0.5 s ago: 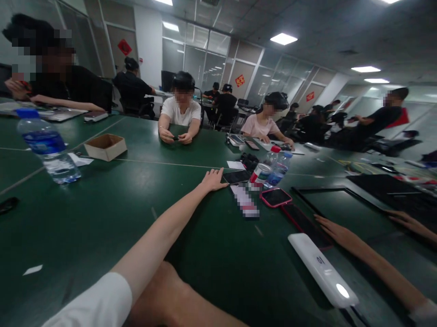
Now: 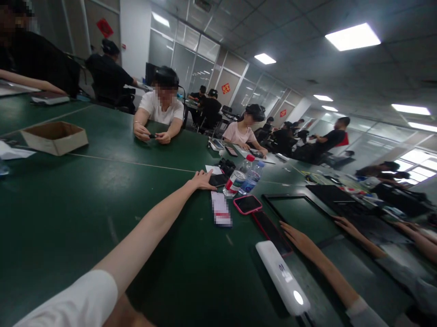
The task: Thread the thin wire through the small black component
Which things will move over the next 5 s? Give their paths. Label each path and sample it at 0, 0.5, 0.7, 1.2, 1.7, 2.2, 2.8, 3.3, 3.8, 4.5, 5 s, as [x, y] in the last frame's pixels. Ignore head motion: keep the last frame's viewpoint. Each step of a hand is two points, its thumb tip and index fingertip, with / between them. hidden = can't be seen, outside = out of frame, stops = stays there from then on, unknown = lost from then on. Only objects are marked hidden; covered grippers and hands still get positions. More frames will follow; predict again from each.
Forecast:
black smartphone: [218, 181] [199, 179] [169, 182] outside outside outside outside stops
small black component: hidden hidden hidden outside outside [41, 325] [75, 260] [82, 246] [83, 246] [85, 248] [84, 244]
thin metal wire tool: hidden hidden outside outside outside outside [90, 259] [103, 241] [105, 240] [102, 245] [32, 308]
left hand: [215, 190]/[213, 169] [197, 190]/[198, 168] [163, 194]/[171, 169] outside outside outside [79, 268]/[92, 252] [83, 253]/[102, 236] [84, 251]/[103, 233] [82, 255]/[92, 244] [86, 249]/[93, 240]

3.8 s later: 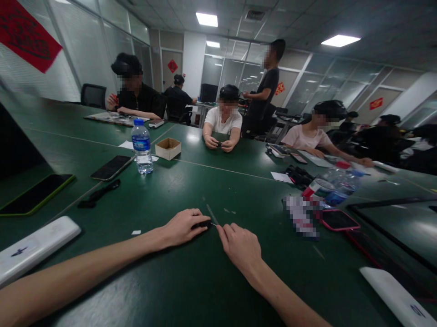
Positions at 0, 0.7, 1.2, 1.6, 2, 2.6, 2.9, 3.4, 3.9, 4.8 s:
thin metal wire tool: [214, 224] [214, 227] [192, 253] [213, 226] [213, 226] [213, 226] [212, 225] [213, 226] [212, 227] [213, 223]
right hand: [219, 228]/[224, 233] [218, 231]/[222, 238] [203, 248]/[210, 252] [220, 229]/[226, 235] [218, 231]/[224, 236] [218, 230]/[224, 236] [218, 230]/[223, 235] [218, 230]/[223, 235] [217, 233]/[222, 238] [224, 238]/[217, 225]

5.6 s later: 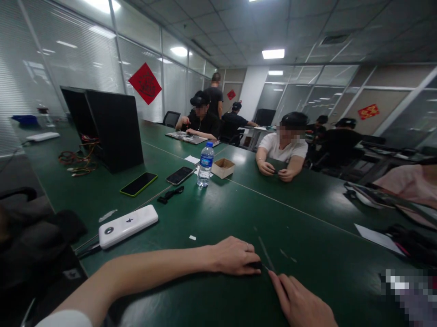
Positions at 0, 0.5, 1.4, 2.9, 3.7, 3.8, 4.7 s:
right hand: [276, 290]/[272, 272] [283, 287]/[273, 275] [275, 285]/[278, 290] [276, 282]/[278, 286] [273, 283]/[274, 287] [278, 281]/[280, 284] [278, 284]/[281, 288]

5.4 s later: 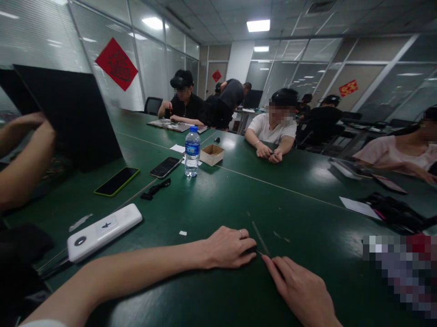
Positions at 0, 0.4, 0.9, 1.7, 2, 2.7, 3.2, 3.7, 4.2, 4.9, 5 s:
small black component: [251, 250] [250, 251] [250, 251] [249, 251] [249, 250] [249, 250] [248, 252] [250, 253] [257, 258] stops
thin metal wire tool: [260, 253] [259, 253] [259, 254] [250, 263] [260, 255] [224, 297] [259, 256] [241, 278] [260, 265] stops
left hand: [256, 257]/[255, 245] [255, 256]/[254, 246] [254, 256]/[254, 246] [253, 254]/[250, 247] [254, 256]/[252, 247] [254, 255]/[249, 249] [254, 257]/[251, 249] [254, 257]/[249, 251] [248, 262]/[263, 249] [139, 175]/[125, 156] [134, 178]/[115, 160]
right hand: [271, 263]/[275, 266] [269, 261]/[275, 269] [268, 262]/[272, 270] [257, 271]/[261, 279] [268, 264]/[273, 272] [236, 299]/[247, 302] [266, 264]/[272, 272] [253, 279]/[260, 286] [263, 266]/[261, 249] [263, 266]/[259, 256] [262, 266]/[259, 256]

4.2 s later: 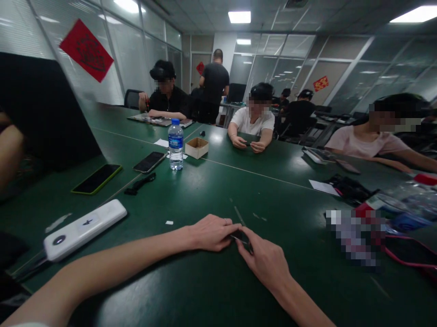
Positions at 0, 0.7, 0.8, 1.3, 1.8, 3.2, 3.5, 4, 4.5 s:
small black component: [238, 235] [237, 233] [237, 234] [237, 233] [237, 234] [237, 233] [237, 233] [242, 226] [239, 222]
thin metal wire tool: [240, 240] [240, 238] [240, 238] [240, 238] [240, 237] [240, 237] [241, 238] [248, 231] [249, 224]
left hand: [230, 240]/[243, 227] [122, 170]/[104, 151] [116, 173]/[93, 156] [117, 173]/[95, 164] [107, 180]/[99, 167] [126, 180]/[116, 170] [198, 225]/[201, 207] [249, 237]/[248, 225] [241, 227]/[247, 219]
right hand: [242, 241]/[241, 227] [242, 240]/[240, 233] [241, 240]/[240, 233] [241, 240]/[240, 232] [241, 240]/[240, 233] [241, 240]/[241, 232] [242, 240]/[241, 231] [250, 235]/[248, 222] [251, 230]/[256, 236]

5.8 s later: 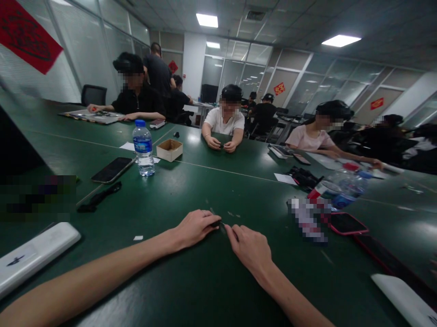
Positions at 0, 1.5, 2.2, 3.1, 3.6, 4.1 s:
left hand: [217, 226]/[222, 218] [217, 225]/[221, 219] [218, 227]/[223, 222] [218, 232]/[218, 227] stops

